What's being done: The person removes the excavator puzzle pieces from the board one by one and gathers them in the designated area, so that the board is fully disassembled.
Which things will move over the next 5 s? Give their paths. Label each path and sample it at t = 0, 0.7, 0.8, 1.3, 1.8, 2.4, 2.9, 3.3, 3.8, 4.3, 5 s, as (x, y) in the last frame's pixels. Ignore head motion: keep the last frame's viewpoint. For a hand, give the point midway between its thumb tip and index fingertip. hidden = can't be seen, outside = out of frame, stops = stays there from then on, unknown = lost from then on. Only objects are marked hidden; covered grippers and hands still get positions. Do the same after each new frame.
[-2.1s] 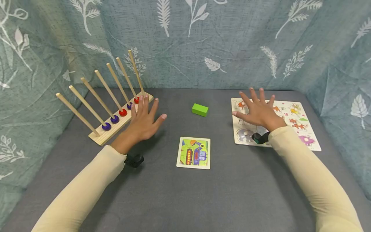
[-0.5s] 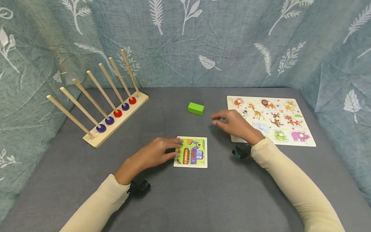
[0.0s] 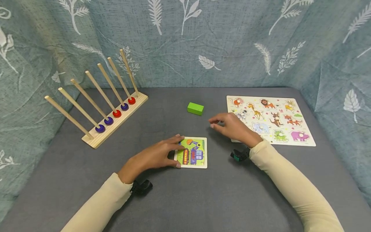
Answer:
green corner jigsaw piece with dark circle: (200, 144) (198, 142) (196, 142) (187, 143) (187, 144) stops
green and purple edge jigsaw piece: (200, 153) (199, 150) (199, 150) (195, 147) (195, 146) (194, 145) hidden hidden hidden hidden hidden
corner jigsaw piece with purple cab window: (200, 161) (201, 159) (202, 158) (203, 150) (203, 149) (202, 147) hidden hidden hidden hidden hidden
left hand: (176, 156) (173, 158) (172, 157) (171, 161) (178, 162) (180, 163) (179, 164) (182, 161) stops
right hand: (202, 124) (200, 125) (200, 125) (195, 129) (190, 130) (186, 133) (177, 139) (175, 139) (175, 137) stops

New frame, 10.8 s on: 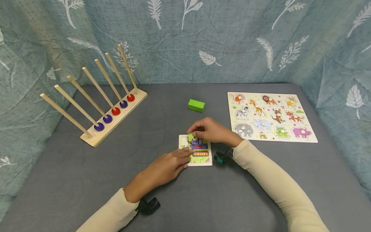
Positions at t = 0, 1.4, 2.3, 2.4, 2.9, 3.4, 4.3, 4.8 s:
green corner jigsaw piece with dark circle: (192, 138) (212, 148) (219, 150) stops
green and purple edge jigsaw piece: (197, 142) (191, 144) (190, 144) stops
right hand: (183, 133) (201, 141) (209, 145) (209, 145) (207, 141) (196, 140) (181, 143) (179, 142)

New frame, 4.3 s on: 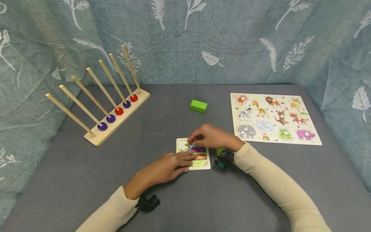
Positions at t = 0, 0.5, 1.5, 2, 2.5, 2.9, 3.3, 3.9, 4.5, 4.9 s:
green and purple edge jigsaw piece: (191, 145) (190, 144) (190, 145) (190, 144) (189, 147) (189, 146) (195, 144) (208, 142) (218, 140) (225, 141)
right hand: (183, 143) (181, 142) (178, 142) (179, 139) (180, 144) (181, 142) (185, 139) (199, 137) (209, 136) (216, 137)

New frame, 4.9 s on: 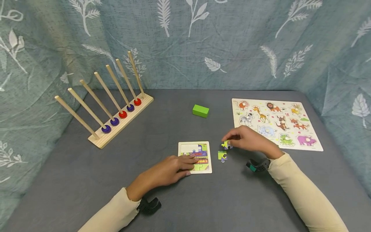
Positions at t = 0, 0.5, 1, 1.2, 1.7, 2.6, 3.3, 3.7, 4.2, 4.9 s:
green and purple edge jigsaw piece: (227, 145) (234, 152) (234, 154) stops
right hand: (217, 141) (225, 148) (225, 151) (225, 151) (225, 150) (223, 147) (207, 143) (199, 143) (194, 145) (192, 147)

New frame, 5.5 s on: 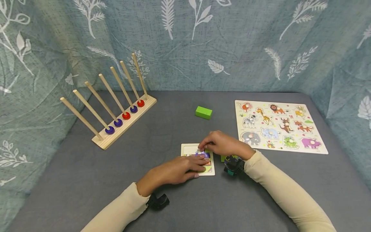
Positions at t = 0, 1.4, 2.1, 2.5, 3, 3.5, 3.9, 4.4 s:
corner jigsaw piece with purple cab window: (203, 151) (207, 149) (207, 147) (210, 148) (219, 148) (234, 150) (243, 155) (249, 157)
right hand: (194, 147) (199, 145) (199, 144) (201, 144) (210, 143) (224, 144) (233, 150) (239, 152)

